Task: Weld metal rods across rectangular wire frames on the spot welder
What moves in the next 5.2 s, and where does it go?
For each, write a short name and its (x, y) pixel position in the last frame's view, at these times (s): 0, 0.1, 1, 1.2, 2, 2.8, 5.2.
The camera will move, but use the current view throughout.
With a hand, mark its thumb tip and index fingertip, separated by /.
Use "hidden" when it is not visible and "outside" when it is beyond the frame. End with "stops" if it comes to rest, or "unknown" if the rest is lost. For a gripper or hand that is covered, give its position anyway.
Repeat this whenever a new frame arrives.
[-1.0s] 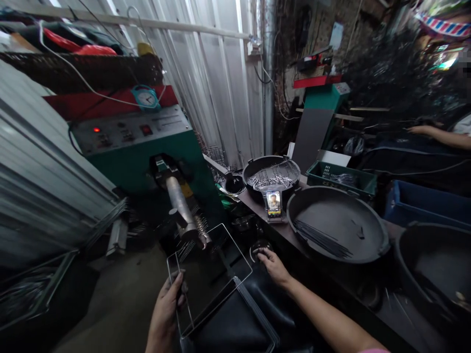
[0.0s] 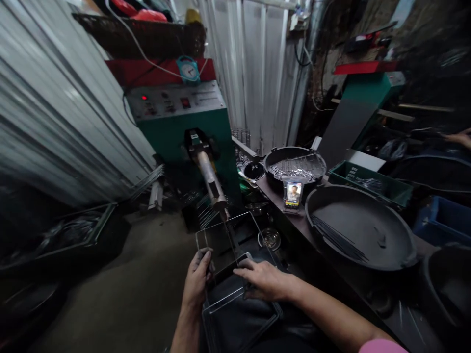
rectangular wire frame: (235, 257) (232, 256) (240, 255) (239, 250) (237, 252) (219, 214) hidden
few thin metal rods: (239, 286) (236, 289) (239, 294) (238, 287) (237, 289) (240, 221) (267, 255)
left hand: (211, 254)/(212, 252) (211, 252)/(212, 251) (212, 253)/(214, 253) (212, 250)/(214, 250) (212, 250)/(213, 250) (200, 210)/(200, 212) unknown
right hand: (248, 298)/(232, 270) (250, 296)/(234, 269) (250, 296)/(238, 281) (250, 291)/(239, 277) (250, 290)/(239, 278) (244, 225)/(244, 224) (265, 256)/(262, 251)

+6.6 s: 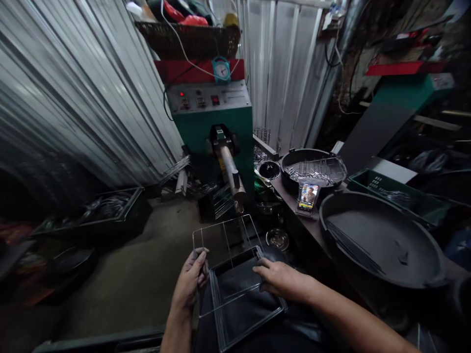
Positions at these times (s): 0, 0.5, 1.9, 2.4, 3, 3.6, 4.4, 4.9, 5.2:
rectangular wire frame: (230, 261) (232, 255) (228, 232) (221, 207) (219, 203) hidden hidden hidden hidden
left hand: (206, 254)/(208, 252) (209, 248)/(211, 248) (208, 224)/(208, 225) (203, 201)/(203, 203) (201, 198)/(200, 199) unknown
right hand: (264, 291)/(252, 272) (265, 281)/(254, 266) (261, 221)/(261, 217) (239, 202)/(239, 201) (237, 197)/(239, 200) (265, 223)/(263, 222) (279, 248)/(275, 244) (280, 254)/(277, 244) (265, 305)/(252, 276)

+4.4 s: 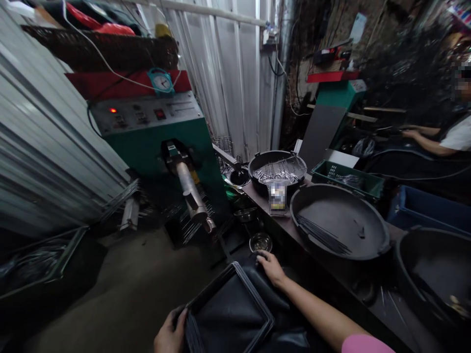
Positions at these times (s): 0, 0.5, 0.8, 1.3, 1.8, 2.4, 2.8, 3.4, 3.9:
rectangular wire frame: hidden hidden (232, 308) (243, 265) (244, 259) (244, 247) (243, 250) (236, 254) (240, 253)
right hand: (256, 256)/(252, 253) (258, 262)/(254, 252) (244, 330)/(227, 301) (236, 327)/(221, 304) (237, 317)/(222, 297) (232, 303)/(220, 283) (230, 306)/(218, 285) (258, 267)/(250, 248) (314, 235)/(315, 233)

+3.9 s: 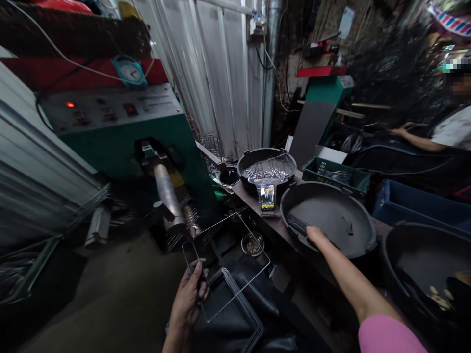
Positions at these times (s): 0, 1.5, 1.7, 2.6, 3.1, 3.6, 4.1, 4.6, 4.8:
rectangular wire frame: (225, 263) (195, 232) (193, 219) (189, 223) (192, 292) (191, 297) (202, 286) (205, 278) (205, 274)
bunch of thin metal rods: (308, 229) (239, 219) (233, 208) (243, 219) (249, 235) (232, 248) (210, 332) (214, 315) (215, 309)
left hand: (203, 264)/(204, 262) (171, 238)/(173, 238) (172, 220)/(171, 224) (168, 225)/(167, 230) (161, 291)/(164, 284) (160, 302)/(163, 295) (169, 292)/(174, 286) (172, 283)/(177, 278) (172, 279)/(177, 275)
right hand: (304, 234)/(305, 232) (232, 225)/(230, 226) (226, 211)/(227, 213) (238, 221)/(237, 220) (245, 242)/(242, 240) (234, 275)/(228, 265) (227, 326)/(204, 309) (223, 321)/(206, 303) (221, 316)/(205, 299)

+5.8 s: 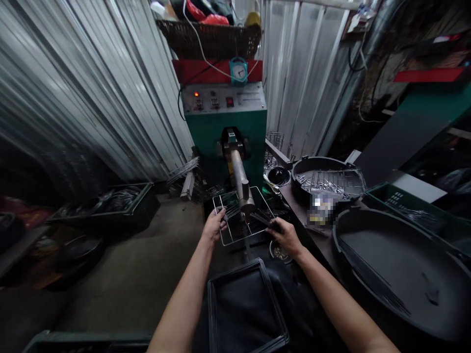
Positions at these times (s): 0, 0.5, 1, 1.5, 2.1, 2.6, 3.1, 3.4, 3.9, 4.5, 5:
rectangular wire frame: (244, 215) (239, 208) (244, 245) (230, 311) (225, 301) (222, 290) (230, 287) (232, 283) (234, 278) (235, 272) (234, 272)
bunch of thin metal rods: (268, 224) (266, 214) (300, 259) (298, 274) (298, 263) (278, 257) (266, 329) (266, 321) (265, 306) (265, 295) (269, 295)
left hand: (227, 208)/(226, 209) (225, 201)/(223, 203) (222, 235)/(222, 234) (205, 299)/(208, 290) (203, 294)/(203, 287) (200, 282)/(201, 277) (206, 277)/(208, 273) (209, 273)/(211, 269) (210, 268)/(212, 264) (211, 263)/(213, 259) (210, 261)/(212, 257)
right hand: (268, 230)/(270, 228) (262, 217)/(266, 218) (293, 247)/(294, 248) (295, 261)/(293, 258) (295, 261)/(291, 257) (280, 284)/(273, 271) (274, 331)/(254, 304) (276, 323)/(255, 302) (275, 311)/(258, 296) (273, 300)/(260, 291) (271, 312)/(258, 291)

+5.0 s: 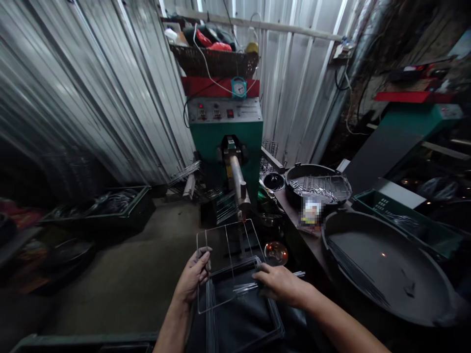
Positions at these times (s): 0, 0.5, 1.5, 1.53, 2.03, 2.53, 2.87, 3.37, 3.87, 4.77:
rectangular wire frame: (230, 263) (230, 238) (225, 211) (225, 210) (234, 224) hidden hidden hidden hidden hidden
rectangular wire frame: hidden hidden hidden hidden hidden hidden hidden (244, 312) (240, 314) (265, 266)
bunch of thin metal rods: (262, 282) (258, 224) (252, 207) (252, 207) (257, 216) (273, 240) (279, 244) (288, 249) (277, 255) (243, 321)
left hand: (209, 253)/(211, 251) (212, 228)/(211, 227) (210, 206)/(208, 206) (210, 206)/(208, 206) (216, 220)/(218, 220) unknown
right hand: (263, 297)/(252, 279) (251, 225)/(252, 229) (239, 206)/(241, 208) (239, 206)/(241, 208) (252, 218)/(251, 219) (271, 239)/(272, 239) (276, 244)/(276, 245) (284, 254)/(280, 250) (278, 272)/(273, 263) (254, 317)/(241, 296)

